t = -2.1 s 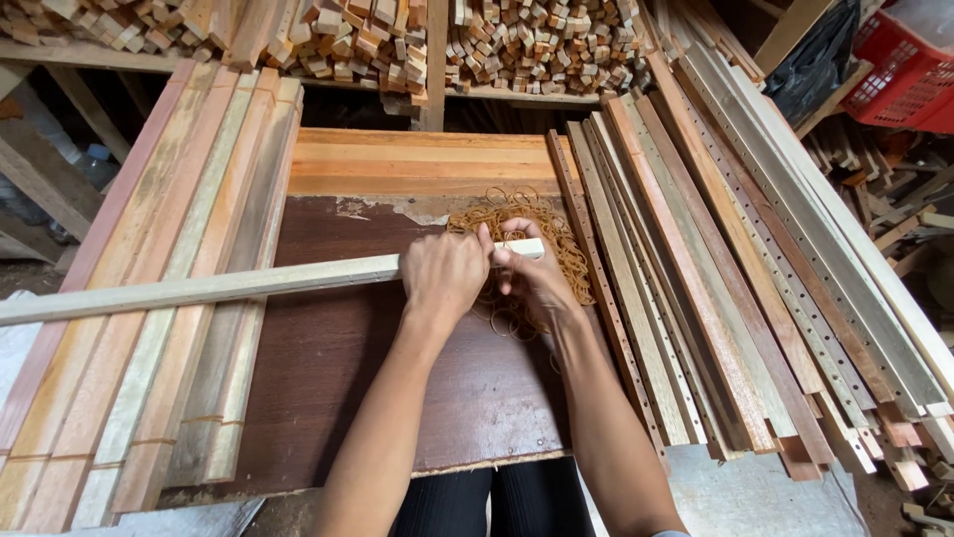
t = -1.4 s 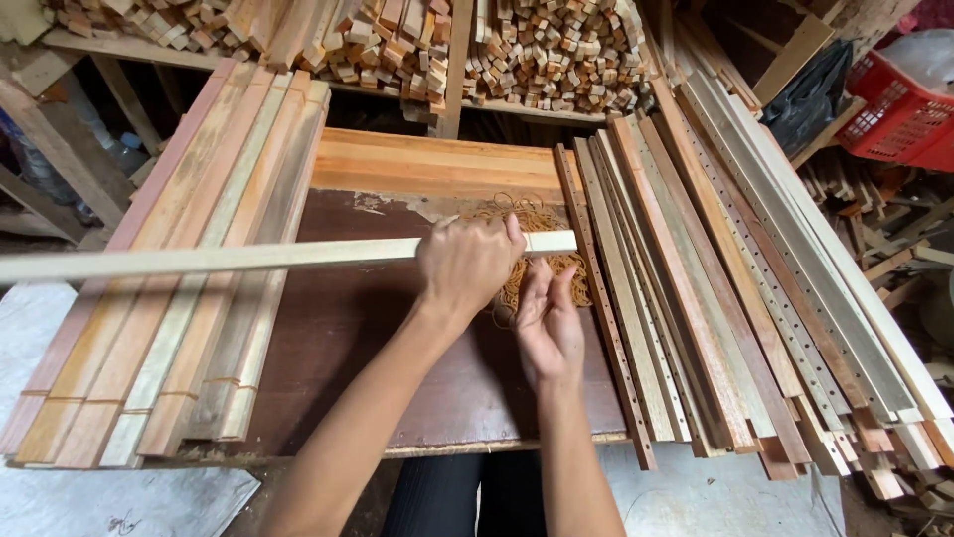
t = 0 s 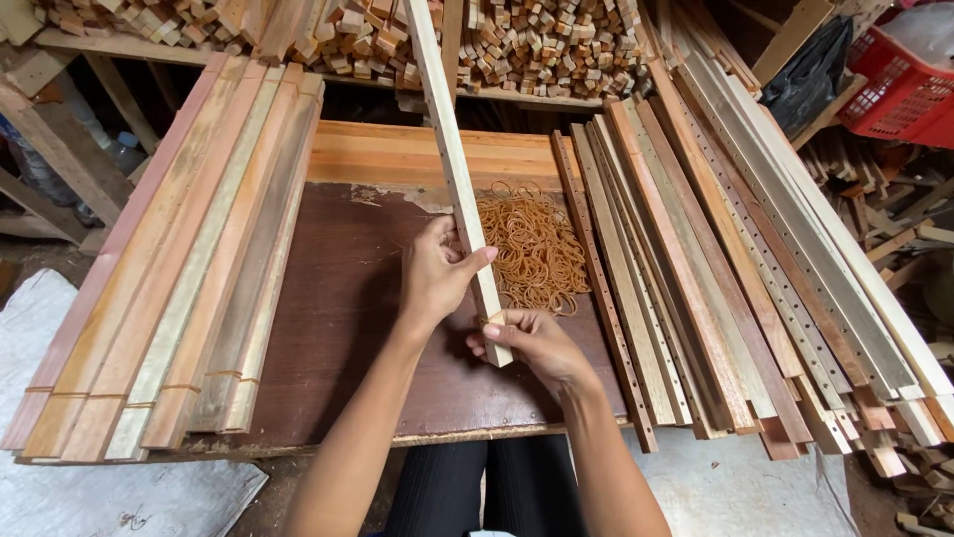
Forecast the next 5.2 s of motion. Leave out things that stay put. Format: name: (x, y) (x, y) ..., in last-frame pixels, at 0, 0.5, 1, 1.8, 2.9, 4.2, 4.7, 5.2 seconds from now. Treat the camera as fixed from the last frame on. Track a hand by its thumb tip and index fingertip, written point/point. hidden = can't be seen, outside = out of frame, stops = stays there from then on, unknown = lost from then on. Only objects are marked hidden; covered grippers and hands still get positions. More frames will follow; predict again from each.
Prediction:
pale wooden strip bundle with holes: (449, 142) (461, 147) (506, 160) (254, 260) (267, 287) (286, 285) (280, 286) (275, 278)
orange rubber band: (489, 321) (487, 314) (471, 357) hidden hidden hidden hidden hidden
orange rubber band: hidden hidden hidden hidden hidden (541, 223) (526, 241) (492, 280)
left hand: (499, 255)/(470, 225) (499, 265)/(474, 234) (503, 305)/(486, 264) (176, 294)/(166, 250) (482, 266)/(472, 254) (476, 270)/(473, 254) (472, 270)/(460, 257) (470, 221)/(459, 220)
right hand: (483, 328)/(476, 331) (486, 304)/(461, 311) (511, 260)/(488, 247) (559, 199)/(550, 189) (536, 218)/(512, 221) (539, 212)/(545, 205) (513, 245)/(522, 206) (548, 345)/(504, 393)

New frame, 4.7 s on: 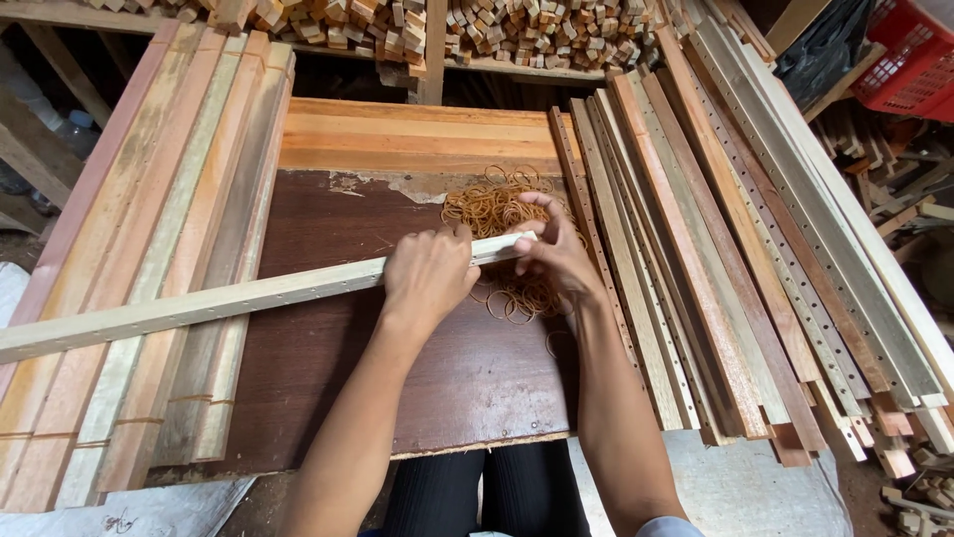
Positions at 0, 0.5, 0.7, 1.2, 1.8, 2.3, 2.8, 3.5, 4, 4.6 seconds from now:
pale wooden strip bundle with holes: (253, 295) (250, 284) (257, 302) (253, 191) (400, 147) (465, 158) (419, 183) (273, 233) (245, 218) (219, 232)
orange rubber band: (526, 239) (491, 288) (519, 242) (528, 291) (503, 318) (493, 347) hidden hidden hidden hidden
left hand: (467, 271)/(455, 256) (465, 217)/(452, 216) (479, 241)/(479, 242) (485, 265)/(490, 266) (503, 269)/(466, 249) (514, 296)/(470, 255) (444, 341)/(416, 284) (276, 373)/(255, 314) (233, 355)/(230, 319) (188, 359)/(180, 313)
right hand: (513, 245)/(521, 199) (552, 358)/(506, 413) (556, 297)/(551, 278) (534, 285)/(519, 281) (506, 317)/(495, 302) (491, 342)/(474, 344) (423, 387)/(434, 312) (237, 445)/(280, 329) (207, 398)/(261, 304) (179, 405)/(239, 312)

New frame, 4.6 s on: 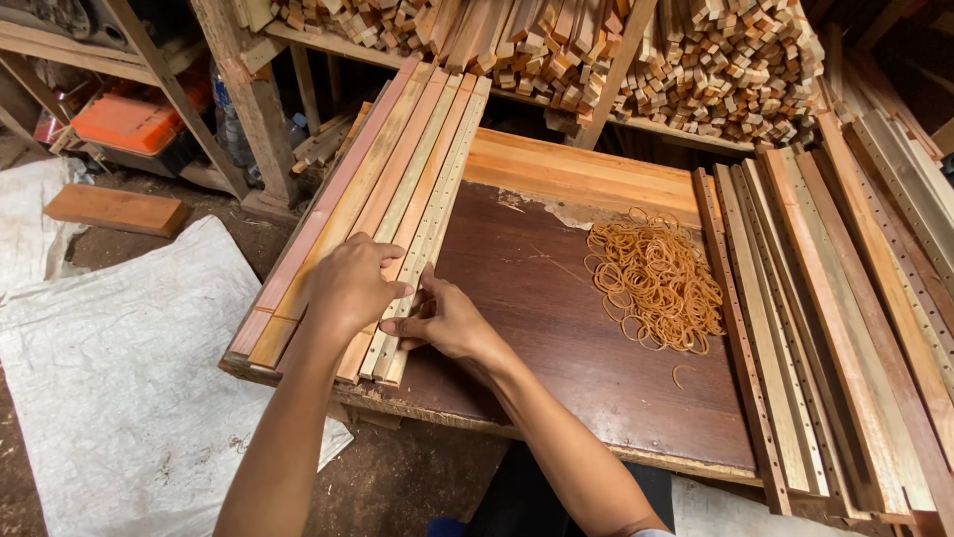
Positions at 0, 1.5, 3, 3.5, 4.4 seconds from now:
reddish-brown wooden strip bundle: (827, 313) (827, 313) (790, 303) (736, 325) (693, 295)
left hand: (407, 298)/(404, 263) (682, 371)/(681, 332) (742, 411)/(718, 367) (738, 398)/(712, 366) (611, 354)/(613, 334)
right hand: (385, 333)/(423, 279) (691, 378)/(697, 355) (783, 420)/(803, 396) (733, 416)/(750, 393) (786, 238)/(790, 240)

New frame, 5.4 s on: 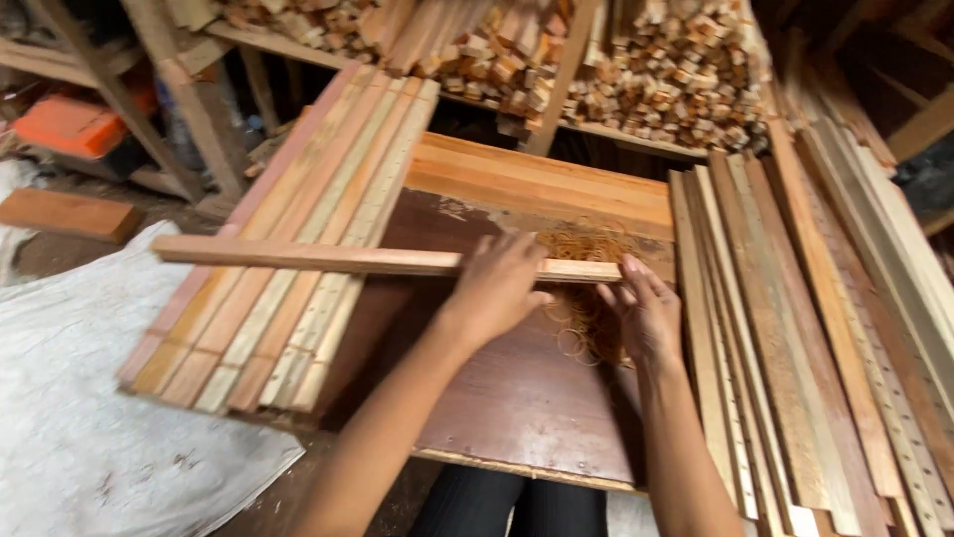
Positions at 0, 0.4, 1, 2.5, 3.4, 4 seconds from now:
orange rubber band: hidden hidden hidden (637, 285) (603, 289) (595, 294)
left hand: (544, 309)/(546, 261) (591, 292)/(578, 281) (591, 292)/(577, 284) (599, 300)/(578, 287) (587, 301)/(580, 286) (594, 303)/(589, 285)
right hand: (627, 263)/(627, 257) (629, 276)/(618, 264) (630, 274)/(620, 266) (627, 277)/(629, 270) (583, 310)/(578, 308) (649, 310)/(615, 307)

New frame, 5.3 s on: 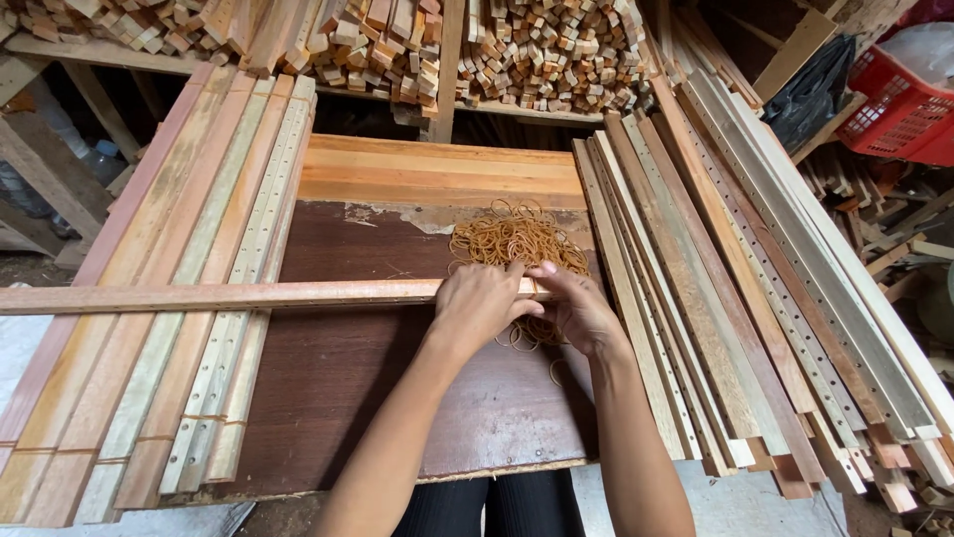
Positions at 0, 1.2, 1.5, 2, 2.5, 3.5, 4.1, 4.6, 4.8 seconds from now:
reddish-brown wooden strip bundle: (268, 295) (290, 295) (277, 306) (395, 178) (544, 204) (280, 266) (327, 270) (311, 271) (312, 270)
orange rubber band: (529, 286) (477, 307) (463, 313) (396, 295) (305, 271) (86, 273) hidden hidden hidden
left hand: (534, 313)/(515, 284) (523, 320)/(536, 261) (455, 341)/(421, 329) (498, 293)/(427, 263) (430, 254)/(470, 226) (512, 279)/(503, 244) (520, 280)/(498, 273) (512, 276)/(491, 263) (520, 276)/(497, 259)
right hand: (539, 265)/(528, 269) (527, 282)/(519, 283) (538, 298)/(517, 308) (520, 377)/(496, 341) (641, 180)/(622, 159) (560, 241)/(563, 239) (558, 263)/(554, 249) (563, 248)/(569, 244) (576, 239)/(580, 236)

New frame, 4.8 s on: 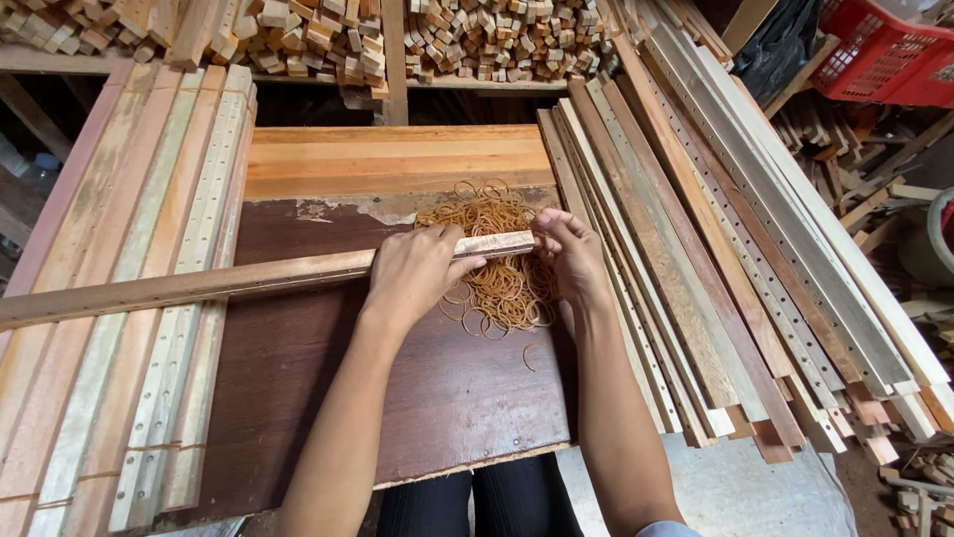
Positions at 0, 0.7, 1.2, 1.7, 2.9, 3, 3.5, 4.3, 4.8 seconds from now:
reddish-brown wooden strip bundle: (253, 277) (235, 278) (230, 292) (223, 266) (386, 153) (386, 151) (410, 150) (221, 253) outside
orange rubber band: (535, 228) (489, 242) (515, 261) (515, 290) (464, 310) (465, 313) hidden hidden hidden
left hand: (480, 263)/(456, 246) (475, 259)/(461, 239) (486, 277)/(468, 259) (491, 310)/(481, 287) (468, 281)/(444, 254) (468, 283)/(444, 257) (475, 305)/(458, 278) (273, 423)/(272, 353) outside/(8, 357)
right hand: (540, 217)/(545, 213) (484, 284)/(481, 288) (553, 282)/(549, 273) (521, 280)/(507, 271) (467, 315)/(457, 326) (460, 326)/(458, 336) (456, 349)/(451, 303) (257, 454)/(271, 319) outside/(35, 323)

